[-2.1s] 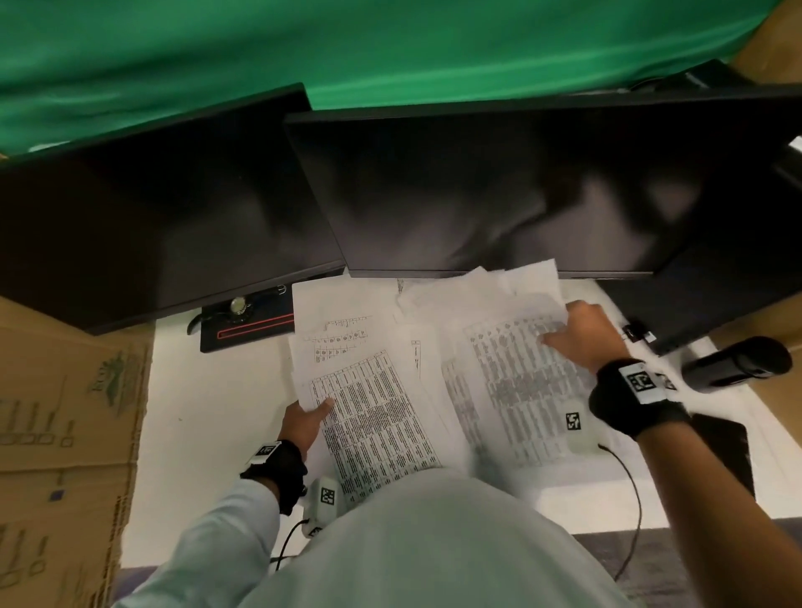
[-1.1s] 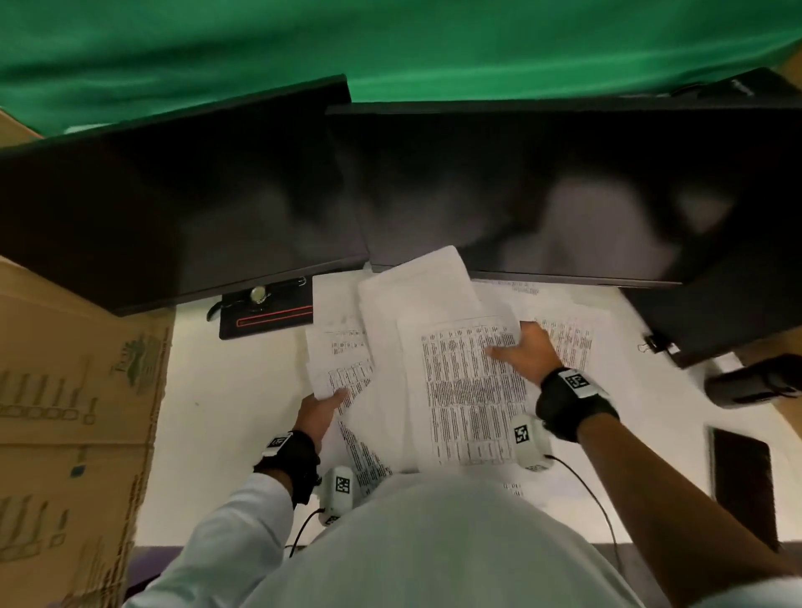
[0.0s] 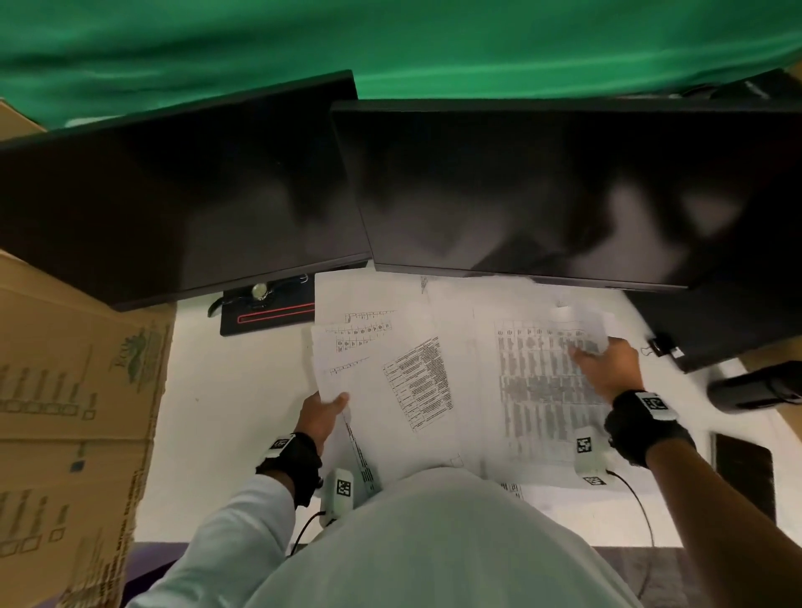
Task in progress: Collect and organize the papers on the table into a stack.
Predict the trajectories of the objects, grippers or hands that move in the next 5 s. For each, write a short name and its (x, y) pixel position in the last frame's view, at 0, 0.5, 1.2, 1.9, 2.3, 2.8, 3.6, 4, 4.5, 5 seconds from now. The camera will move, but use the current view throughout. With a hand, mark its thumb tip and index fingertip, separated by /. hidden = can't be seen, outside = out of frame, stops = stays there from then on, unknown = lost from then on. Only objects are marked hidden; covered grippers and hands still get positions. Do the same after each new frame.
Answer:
stack of printed papers: (395, 382) (404, 387) (385, 399) (390, 398) (387, 403) (379, 401) (376, 393) stops
bunch of printed sheets: (533, 382) (594, 330) (398, 405) hidden hidden hidden hidden hidden hidden hidden
single printed sheet: hidden hidden (472, 335) (476, 338) (520, 269) (390, 382) hidden hidden hidden hidden
bunch of printed sheets: hidden hidden hidden (500, 419) (500, 419) (500, 419) (489, 399) (488, 386) (488, 383) (498, 373)
left hand: (346, 394)/(343, 389) (347, 395)/(342, 388) (351, 379)/(348, 383) (351, 401)/(346, 387) (345, 393)/(339, 380) (349, 370)/(347, 369) (351, 393)/(339, 381) stops
right hand: (574, 347)/(581, 348) (648, 299)/(653, 289) (431, 386)/(432, 364) (516, 338)/(518, 336) (557, 213)/(553, 213) (422, 328)/(409, 325) (501, 382)/(510, 383) (495, 361)/(508, 363) (483, 372)/(515, 346) (513, 354)/(533, 358)

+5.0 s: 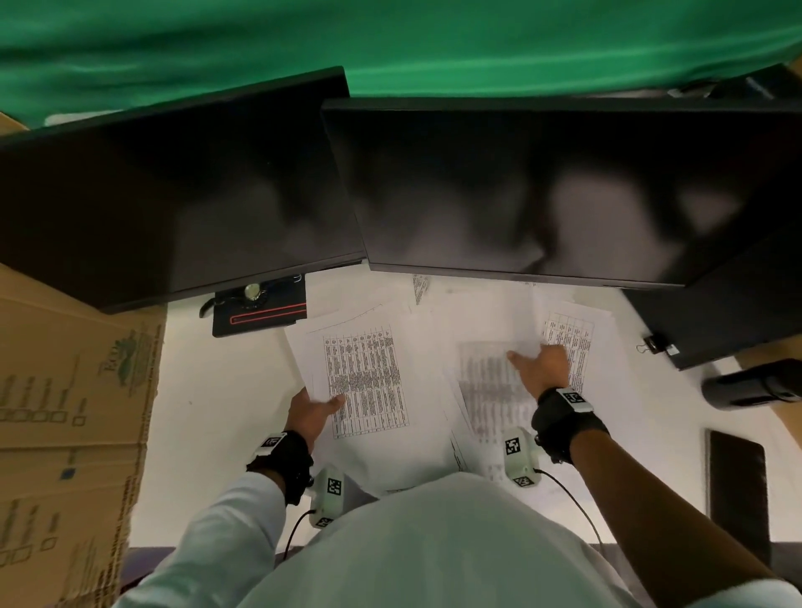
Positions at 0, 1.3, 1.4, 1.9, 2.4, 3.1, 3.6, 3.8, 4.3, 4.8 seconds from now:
stack of printed papers: (372, 391) (358, 399) (330, 405) (377, 402) (381, 404) (381, 403) (382, 406) (382, 406) (381, 406) (347, 418)
bunch of printed sheets: (495, 376) (459, 333) (447, 326) (392, 407) hidden hidden hidden hidden hidden hidden
bunch of printed sheets: hidden hidden hidden (493, 354) (491, 369) (507, 368) (519, 374) (555, 383) (500, 352) (441, 331)
left hand: (344, 398)/(334, 384) (347, 398)/(335, 386) (344, 393)/(334, 390) (347, 377)/(341, 383) (347, 393)/(339, 390) (349, 396)/(340, 388) stops
right hand: (509, 354)/(530, 357) (491, 324)/(501, 251) (486, 300)/(510, 227) (432, 396)/(426, 362) (501, 377)/(524, 342) (538, 347)/(549, 346) (549, 344)/(571, 353) (581, 368)/(592, 365) (533, 364)/(538, 357) (472, 341)/(477, 323)

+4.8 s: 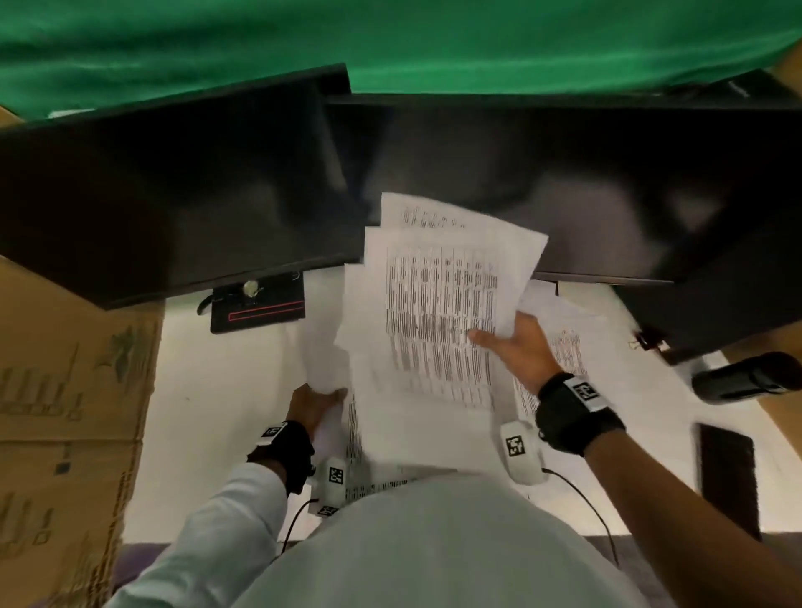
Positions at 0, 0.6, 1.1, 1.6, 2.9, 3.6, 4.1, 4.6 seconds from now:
stack of printed papers: (345, 414) (361, 397) (385, 401) (356, 400) (356, 400) (359, 400) (315, 404) (356, 393)
bunch of printed sheets: (439, 323) (420, 364) hidden hidden hidden hidden hidden hidden
bunch of printed sheets: (570, 357) (570, 357) (570, 357) (549, 379) (530, 345) (511, 358) (430, 284) (354, 383)
left hand: (341, 394)/(334, 392) (332, 373)/(331, 381) (348, 397)/(338, 381) (313, 398)/(300, 387) (314, 398)/(299, 389) (314, 397)/(298, 389) (314, 405)/(307, 399) (327, 397)/(316, 387)
right hand: (468, 334)/(473, 317) (466, 336)/(479, 350) (470, 372)/(472, 384) (581, 395)/(622, 384) (547, 355)/(575, 369) (522, 379)/(525, 354) (476, 323)/(479, 271) (408, 404)/(404, 365)

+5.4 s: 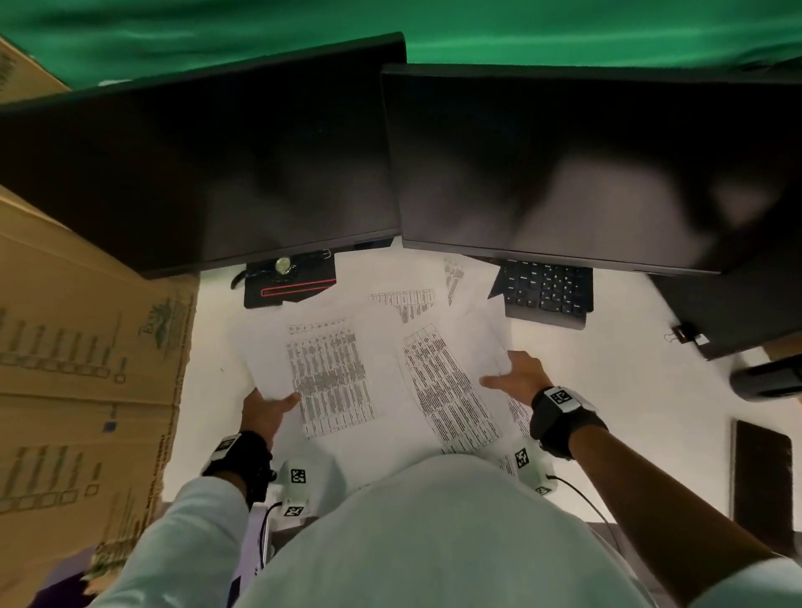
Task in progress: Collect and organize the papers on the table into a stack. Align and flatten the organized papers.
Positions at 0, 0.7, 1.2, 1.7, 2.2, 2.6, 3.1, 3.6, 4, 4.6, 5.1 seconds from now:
stack of printed papers: (332, 389) (361, 374) (327, 400) (369, 379) (368, 380) (365, 380) (368, 381) (367, 381) (370, 374) (384, 310) (408, 319)
bunch of printed sheets: (451, 382) (537, 300) (393, 353) hidden hidden hidden hidden hidden hidden hidden hidden
bunch of printed sheets: (414, 295) (414, 295) (414, 295) (414, 295) (438, 293) (436, 289) (407, 266) (392, 363) hidden hidden hidden
left hand: (299, 395)/(283, 385) (327, 379)/(317, 365) (318, 352)/(326, 367) (339, 375)/(328, 373) (337, 377)/(328, 367) (336, 377)/(327, 372) (337, 379)/(329, 370) (304, 346)/(318, 360) (335, 386)/(328, 367) (343, 325)/(327, 295) (360, 333)/(350, 306)
right hand: (480, 382)/(490, 367) (600, 308)/(596, 286) (452, 339)/(453, 322) (437, 350)/(442, 327) (478, 293)/(510, 271) (464, 314)/(478, 293) (445, 346)/(445, 328) (448, 373)/(456, 336) (429, 384)/(440, 359) (428, 315)/(441, 273) (461, 319)/(473, 310)

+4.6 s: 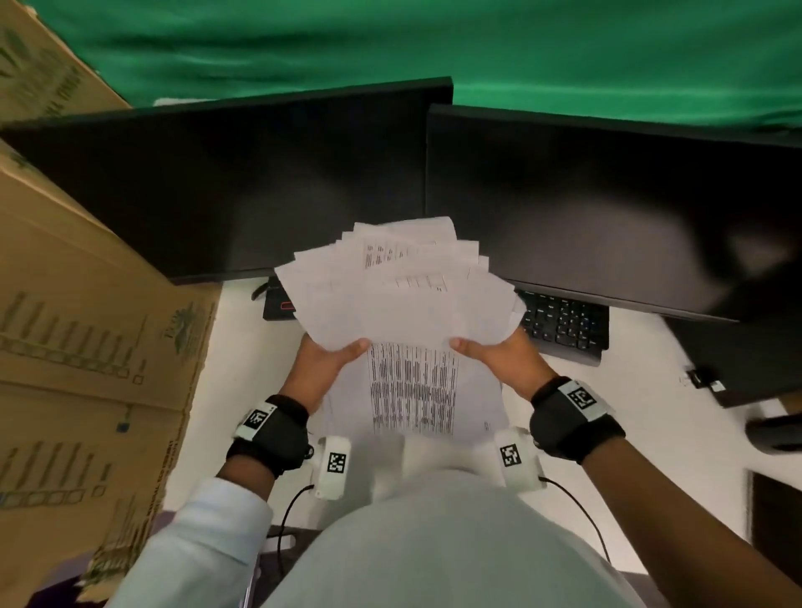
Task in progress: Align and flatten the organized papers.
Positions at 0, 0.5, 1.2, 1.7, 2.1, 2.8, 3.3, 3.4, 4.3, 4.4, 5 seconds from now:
stack of printed papers: (407, 332) (433, 343) (434, 348) (437, 326) (443, 330) (436, 337) (434, 337) (434, 338) (432, 337) (423, 336) (438, 324)
left hand: (367, 344)/(352, 313) (384, 353)/(376, 326) (386, 352)/(365, 330) (384, 326)/(368, 299) (397, 340)/(390, 310) (380, 295)/(358, 279) (378, 269)/(342, 261) (370, 267)/(338, 264) (387, 311)/(385, 303) (364, 310)/(365, 296) (361, 338)/(357, 304)
right hand: (452, 340)/(466, 300) (484, 347)/(497, 340) (486, 364)/(488, 341) (487, 340)/(490, 309) (484, 345)/(489, 318) (481, 350)/(481, 323) (478, 350)/(477, 325) (476, 348)/(476, 323) (487, 303)/(501, 260) (507, 311)/(540, 272) (504, 340)/(509, 307)

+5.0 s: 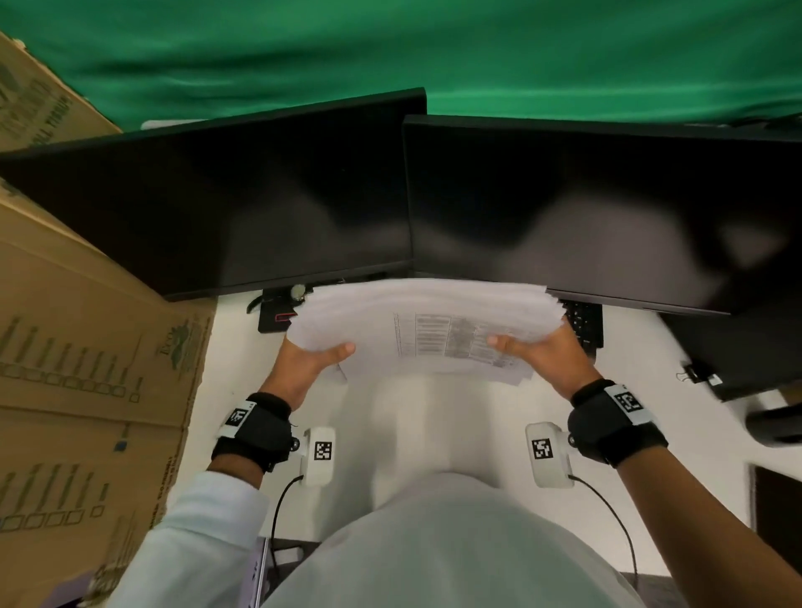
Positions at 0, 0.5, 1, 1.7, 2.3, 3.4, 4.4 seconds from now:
stack of printed papers: (426, 330) (433, 344) (442, 366) (439, 358) (438, 355) (435, 348) (430, 346)
left hand: (351, 348)/(345, 314) (357, 356)/(355, 328) (378, 385)/(379, 366) (356, 331)/(355, 332) (356, 321)/(357, 331) (346, 319)/(348, 327) (365, 340)/(353, 327)
right hand: (491, 344)/(496, 310) (499, 354)/(507, 329) (496, 378)/(497, 357) (507, 355)/(506, 332) (514, 329)/(509, 323) (485, 356)/(489, 330) (478, 360)/(482, 334)

